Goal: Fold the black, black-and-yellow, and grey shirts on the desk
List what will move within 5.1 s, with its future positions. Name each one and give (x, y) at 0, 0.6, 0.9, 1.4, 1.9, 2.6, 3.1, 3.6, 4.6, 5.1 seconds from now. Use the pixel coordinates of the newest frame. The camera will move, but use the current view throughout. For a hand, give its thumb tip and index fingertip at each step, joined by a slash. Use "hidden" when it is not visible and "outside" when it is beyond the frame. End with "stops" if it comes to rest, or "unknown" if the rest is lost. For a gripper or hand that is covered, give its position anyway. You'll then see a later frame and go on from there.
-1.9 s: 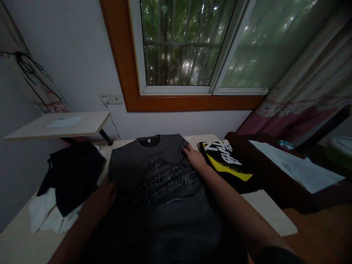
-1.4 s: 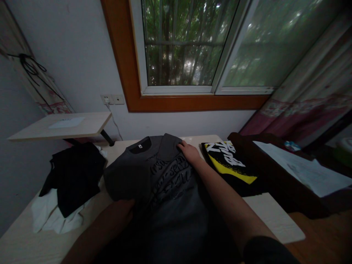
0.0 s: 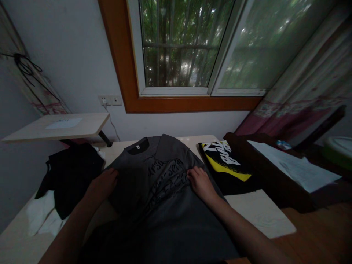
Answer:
grey T-shirt with black lettering: (167, 198) (166, 194) (162, 192) (154, 190) (155, 191) (155, 190) (159, 188) (159, 187) (160, 187) (168, 185)
left hand: (115, 179)/(118, 179) (110, 192)/(113, 190) (108, 202)/(112, 199) (116, 230)/(120, 227) (128, 176)/(131, 173) (128, 175)/(129, 168) (129, 180)/(130, 171) stops
right hand: (189, 176)/(187, 175) (184, 162)/(182, 162) (179, 155)/(177, 156) (170, 150)/(167, 149) (187, 174)/(186, 168) (189, 159)/(188, 159) (184, 148)/(182, 146) (188, 159)/(187, 152) (194, 144)/(193, 140) unknown

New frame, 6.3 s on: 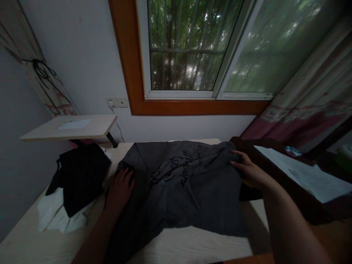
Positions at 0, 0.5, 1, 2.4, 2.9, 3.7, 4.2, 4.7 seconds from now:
grey T-shirt with black lettering: (175, 191) (184, 194) (185, 198) (181, 204) (178, 195) stops
left hand: (133, 180)/(133, 172) (132, 180)/(132, 172) (129, 174)/(130, 169) (113, 160)/(114, 159) (124, 149)/(125, 148) (122, 149)/(122, 149) (120, 151)/(120, 148) (130, 206)/(133, 208)
right hand: (230, 161)/(232, 151) (256, 159)/(258, 151) unknown

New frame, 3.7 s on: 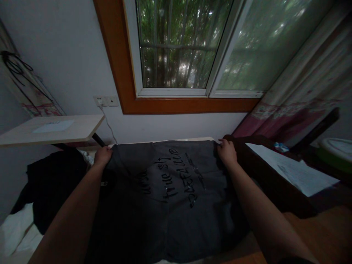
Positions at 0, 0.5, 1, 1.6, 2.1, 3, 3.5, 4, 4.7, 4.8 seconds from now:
grey T-shirt with black lettering: (171, 197) (169, 196) (169, 200) (168, 201) (168, 200) (168, 203) (168, 202) (167, 202) (165, 200) (165, 199)
left hand: (112, 151)/(112, 152) (110, 154)/(109, 150) (119, 214)/(122, 216) outside/(135, 244) (133, 245)/(139, 247) (121, 234)/(128, 230) (106, 163)/(104, 158) (104, 161)/(104, 154) (113, 150)/(112, 147) (112, 147)/(113, 146)
right hand: (219, 146)/(219, 141) (214, 147)/(217, 142) (205, 166)/(201, 163) (196, 176)/(192, 174) (193, 178)/(188, 175) (192, 185)/(188, 186) (224, 162)/(228, 156) (230, 167)/(231, 159) (207, 143)/(209, 143) (206, 141)/(208, 142)

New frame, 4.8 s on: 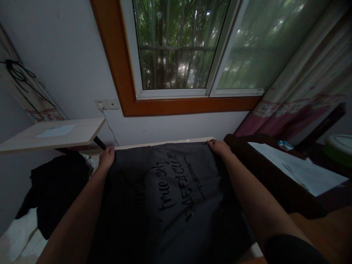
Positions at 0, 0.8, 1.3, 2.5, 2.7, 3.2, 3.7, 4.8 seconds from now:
left hand: (114, 149)/(114, 149) (113, 153)/(114, 153) (113, 155)/(113, 154) (133, 180)/(135, 170) (132, 181)/(133, 170) (124, 193)/(128, 183) (96, 214)/(95, 201) (96, 188)/(106, 178)

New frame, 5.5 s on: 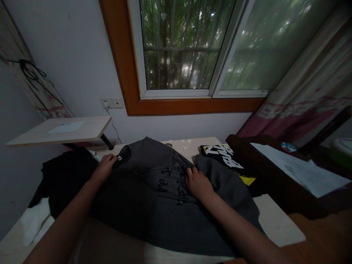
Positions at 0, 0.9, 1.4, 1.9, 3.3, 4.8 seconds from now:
grey T-shirt with black lettering: (172, 198) (171, 198) (172, 197) (174, 194) (166, 193) (163, 194)
left hand: (112, 164)/(119, 160) (99, 222)/(106, 210) (109, 197)/(112, 190) (114, 164)/(117, 158) (114, 159)/(114, 155) (126, 195)/(125, 175)
right hand: (188, 176)/(188, 173) (175, 161)/(173, 156) (178, 161)/(177, 157) (182, 182)/(179, 171) (191, 148)/(188, 147) (192, 178)/(188, 171)

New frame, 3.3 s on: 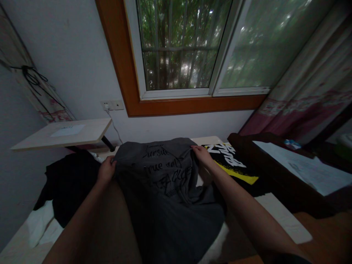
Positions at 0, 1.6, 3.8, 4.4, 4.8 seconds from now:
grey T-shirt with black lettering: (168, 194) (165, 195) (163, 197) (161, 196) (161, 199)
left hand: (116, 160)/(116, 156) (128, 197)/(126, 176) (105, 207)/(108, 203) (164, 240)/(167, 231) outside
right hand: (192, 148)/(189, 147) (194, 178)/(189, 171) (215, 189)/(214, 189) (186, 167)/(182, 166) (187, 167)/(183, 167)

